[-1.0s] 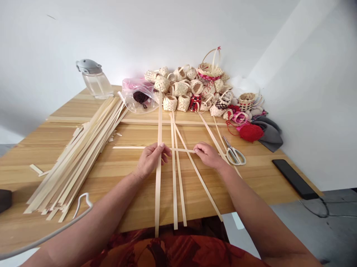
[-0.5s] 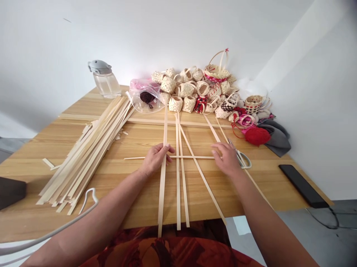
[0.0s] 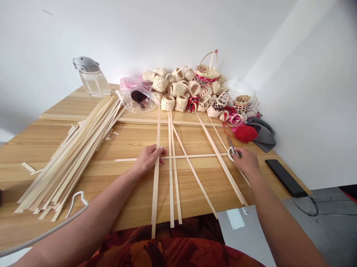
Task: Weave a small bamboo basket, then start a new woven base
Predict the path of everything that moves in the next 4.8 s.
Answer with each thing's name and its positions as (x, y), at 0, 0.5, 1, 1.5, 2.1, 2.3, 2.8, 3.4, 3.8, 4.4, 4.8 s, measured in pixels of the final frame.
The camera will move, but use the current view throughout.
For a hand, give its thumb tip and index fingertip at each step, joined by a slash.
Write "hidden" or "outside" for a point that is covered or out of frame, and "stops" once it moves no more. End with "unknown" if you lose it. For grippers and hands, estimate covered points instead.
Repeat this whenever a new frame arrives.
thin bamboo strip: (191, 165) (191, 165) (191, 165) (181, 166) (183, 165) stops
thin bamboo strip: (157, 163) (155, 162) (157, 160) (156, 160) (159, 162) (159, 163) (160, 161) (162, 164) (162, 163) (157, 161) (152, 157)
thin bamboo strip: (157, 159) (155, 159) (155, 158) (155, 158) (156, 161) (157, 161) (158, 159) (159, 162) (159, 161) (154, 159) (150, 157)
left hand: (166, 145)/(166, 154) (163, 144)/(164, 152) (164, 144)/(168, 154) (163, 143)/(167, 154) (166, 147)/(169, 159) (166, 147)/(169, 159) (167, 148)/(169, 159) (172, 150)/(171, 160) (170, 148)/(171, 159) (162, 144)/(164, 154) (156, 142)/(159, 152)
right hand: (233, 153)/(234, 151) (231, 156)/(232, 155) (184, 179)/(178, 169) (188, 177)/(181, 171) (186, 170)/(183, 162) (184, 167)/(181, 158) (179, 173)/(176, 165) (181, 178)/(179, 167) (181, 179)/(179, 167) (180, 176)/(177, 166) (180, 175)/(178, 167)

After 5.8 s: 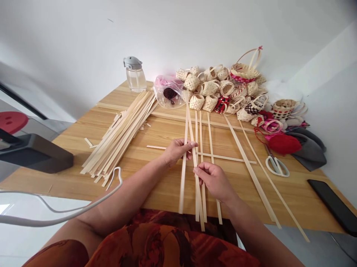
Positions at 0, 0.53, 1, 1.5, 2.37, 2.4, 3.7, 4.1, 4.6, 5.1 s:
thin bamboo strip: (195, 157) (196, 157) (196, 157) (204, 164) (200, 165) stops
right hand: (193, 167)/(196, 174) (196, 172)/(197, 177) (196, 171)/(197, 176) (204, 166)/(204, 170) (202, 165)/(202, 165) (202, 165)/(201, 165) (201, 163)/(198, 154) (200, 150)/(195, 144) (198, 150)/(194, 145) (197, 151)/(195, 144)

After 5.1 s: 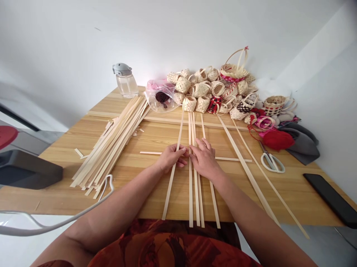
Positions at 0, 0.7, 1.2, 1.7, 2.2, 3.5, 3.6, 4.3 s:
right hand: (192, 154)/(189, 147) (190, 158)/(189, 146) (189, 157)/(189, 145) (188, 157)/(190, 146) (188, 156)/(190, 144) (198, 162)/(199, 150) (199, 164)/(198, 152) (195, 164)/(195, 151)

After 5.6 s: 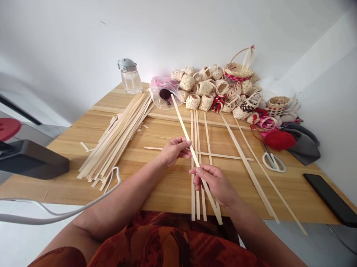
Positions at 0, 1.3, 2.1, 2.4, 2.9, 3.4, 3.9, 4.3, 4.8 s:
thin bamboo strip: (192, 151) (196, 152) (196, 155) (198, 157) (192, 152) (192, 151) (194, 153) (200, 155) (210, 159)
left hand: (193, 142)/(188, 145) (196, 145)/(196, 148) (198, 147)/(195, 151) (198, 148)/(196, 153) (194, 142)/(188, 147) (193, 141)/(190, 143) (195, 147)/(195, 139) (194, 144)/(196, 142) (197, 162)/(203, 154)
right hand: (196, 167)/(191, 173) (201, 166)/(200, 173) (202, 170)/(203, 177) (203, 172)/(203, 177) (199, 174)/(199, 179) (201, 174)/(200, 178) (199, 176)/(202, 178) (203, 171)/(205, 176) (211, 167)/(213, 172)

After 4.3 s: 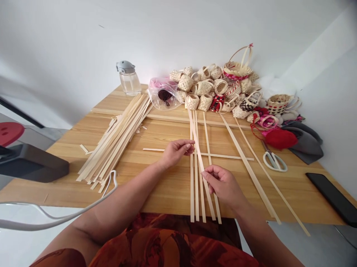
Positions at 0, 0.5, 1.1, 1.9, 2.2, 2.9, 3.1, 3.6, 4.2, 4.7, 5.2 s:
thin bamboo strip: (199, 155) (209, 159) (207, 162) (204, 164) (204, 163) (204, 163) (204, 163) (203, 163) (204, 162) (202, 159) (202, 157)
left hand: (192, 144)/(195, 142) (196, 162)/(202, 154) (199, 166)/(206, 154) (200, 169)/(206, 158) (200, 169)/(206, 158) (199, 169)/(206, 160) (200, 170)/(206, 160) (200, 169)/(205, 161) (202, 171)/(205, 160) stops
right hand: (202, 171)/(204, 176) (210, 168)/(212, 172) (207, 170)/(209, 175) (207, 171)/(207, 179) (215, 169)/(212, 165) (211, 171)/(204, 162) (213, 172)/(204, 163) (212, 171)/(203, 164) (211, 171)/(205, 163) (209, 171)/(203, 165) (208, 171)/(202, 165)

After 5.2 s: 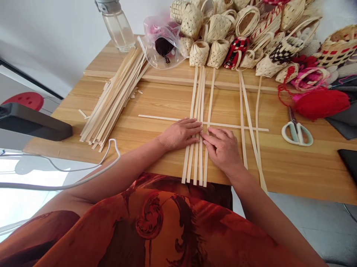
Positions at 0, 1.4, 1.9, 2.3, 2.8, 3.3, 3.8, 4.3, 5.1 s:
right hand: (206, 140)/(200, 134) (206, 140)/(201, 134) (206, 140)/(201, 134) (206, 140)/(201, 134) (207, 140)/(201, 134) (207, 137)/(201, 130) (207, 137)/(201, 131) (207, 137)/(201, 131) (206, 137)/(206, 127)

